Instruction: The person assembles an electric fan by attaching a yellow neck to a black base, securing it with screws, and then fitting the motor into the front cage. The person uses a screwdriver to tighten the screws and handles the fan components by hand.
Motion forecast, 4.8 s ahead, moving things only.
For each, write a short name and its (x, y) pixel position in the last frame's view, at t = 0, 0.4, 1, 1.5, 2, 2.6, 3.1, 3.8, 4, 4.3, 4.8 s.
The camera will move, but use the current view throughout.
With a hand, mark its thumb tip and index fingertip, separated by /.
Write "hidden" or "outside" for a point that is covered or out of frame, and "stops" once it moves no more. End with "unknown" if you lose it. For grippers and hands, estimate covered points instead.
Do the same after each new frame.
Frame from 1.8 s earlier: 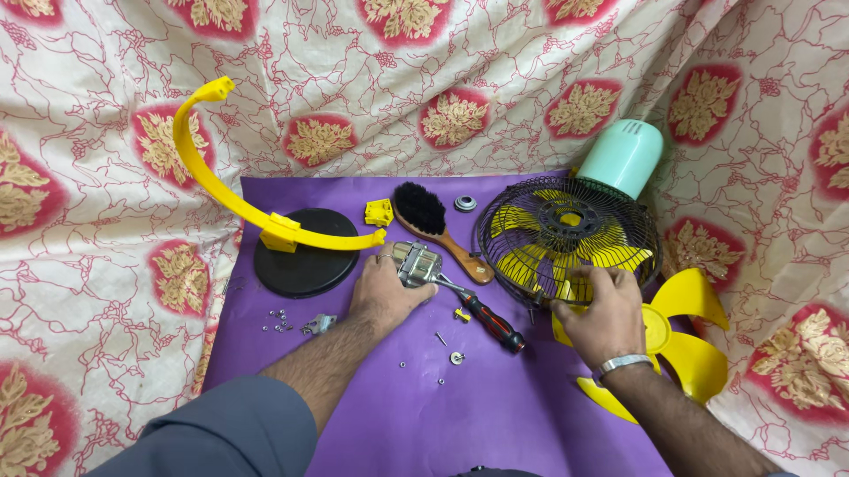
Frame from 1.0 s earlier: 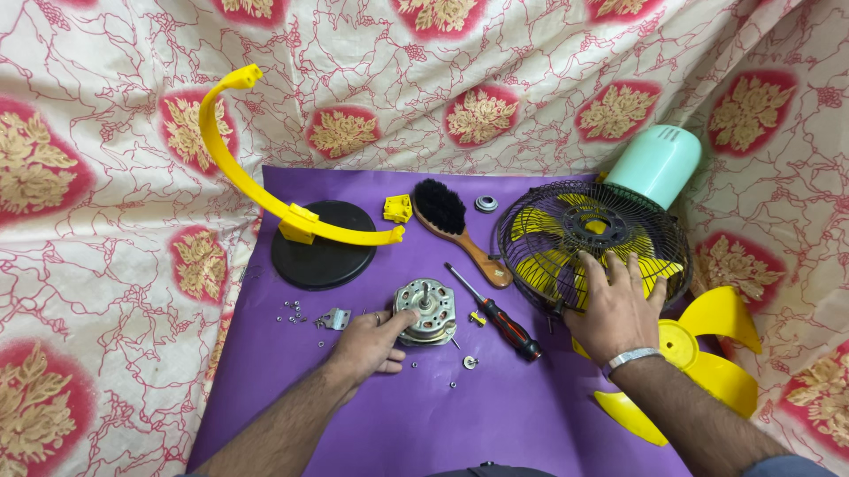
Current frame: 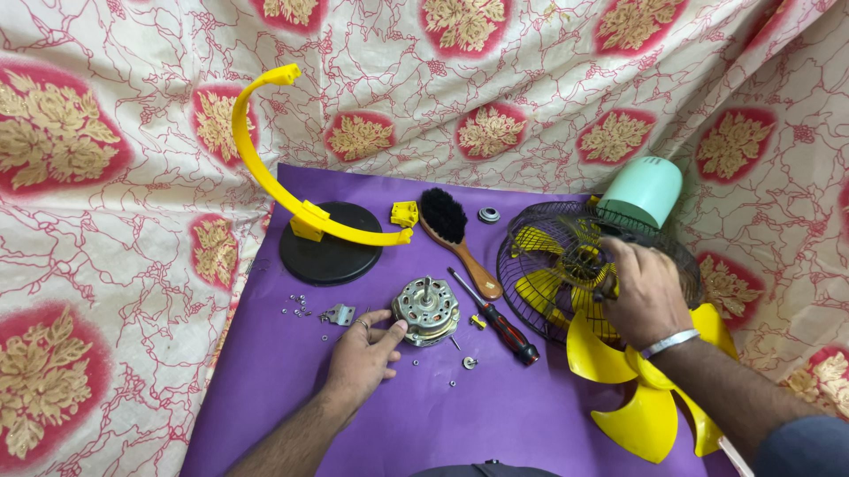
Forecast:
black wire fan cage: (600, 254) (597, 221) (676, 146) (587, 185) (440, 297) (425, 313) (423, 322) (435, 322) (434, 319) (428, 316) (430, 312)
left hand: (404, 326)/(389, 318) (406, 327)/(391, 317) (402, 326)/(388, 314) (383, 303)/(388, 305) (331, 307)/(350, 302) (337, 343)/(342, 331) (337, 332)/(344, 336) (342, 317)/(356, 322) (339, 315)/(362, 320) (334, 326)/(359, 328) (342, 311)/(357, 312)
right hand: (610, 296)/(605, 239) (661, 262)/(641, 215) (775, 212)/(760, 172) (667, 225)/(679, 204) (525, 308)/(527, 293) (503, 312)/(495, 307) (512, 290)/(545, 283) (429, 301)/(440, 295) (426, 302)/(437, 296) (424, 304)/(435, 296) (435, 306)/(441, 293)

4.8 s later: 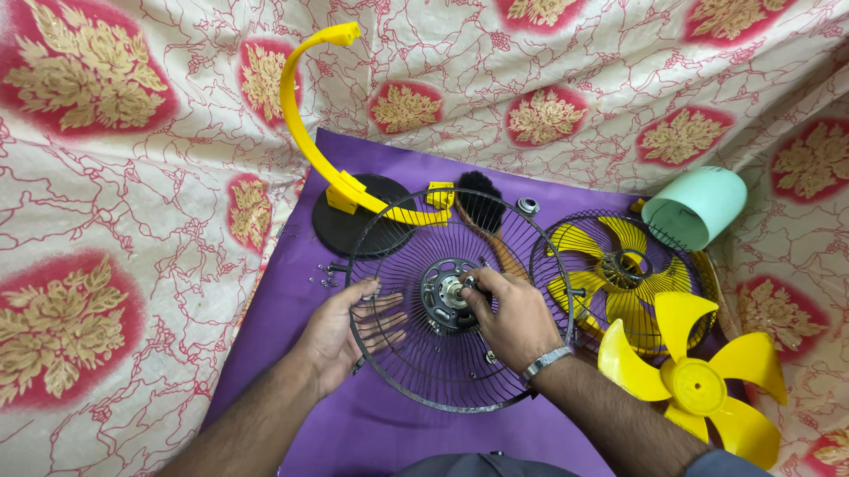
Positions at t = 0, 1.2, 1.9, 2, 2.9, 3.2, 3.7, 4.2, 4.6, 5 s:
black wire fan cage: (459, 298) (457, 299) (460, 298) (459, 298) (465, 297) (464, 296) (465, 296) (465, 295) (485, 303) (480, 301)
left hand: (369, 283)/(382, 285) (372, 322)/(389, 305) (373, 310)/(394, 289) (373, 310)/(394, 289) (380, 318)/(394, 285) (387, 332)/(392, 290) (388, 328)/(396, 293) (327, 291)/(377, 297) (320, 301)/(315, 288) (352, 316)/(350, 300)
right hand: (466, 293)/(474, 281) (463, 295)/(479, 289) (472, 295)/(475, 274) (479, 294)/(478, 268) (477, 297)/(469, 271) (477, 297)/(470, 266) (476, 294)/(470, 266) (460, 285)/(468, 281) (483, 288)/(494, 285) (482, 286)/(492, 283)

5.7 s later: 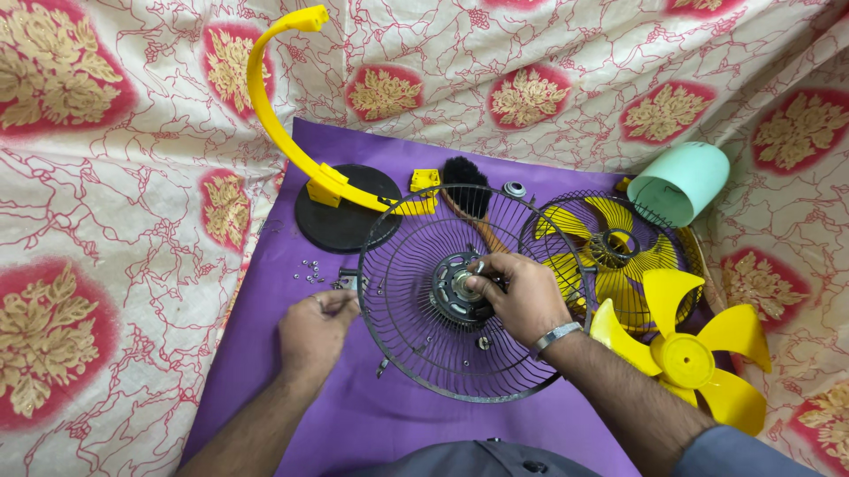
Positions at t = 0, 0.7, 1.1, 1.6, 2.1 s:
tiny metal screw: (354, 297) (471, 274) (481, 273) (503, 249) (467, 258)
left hand: (355, 299)/(351, 291) (467, 282)/(448, 236) (474, 277)/(442, 228) (468, 268)/(446, 229) (469, 297)/(457, 280)
right hand: (471, 283)/(476, 267) (483, 283)/(475, 281) (495, 280)/(483, 276) (504, 255)/(501, 249) (471, 262)/(472, 254)

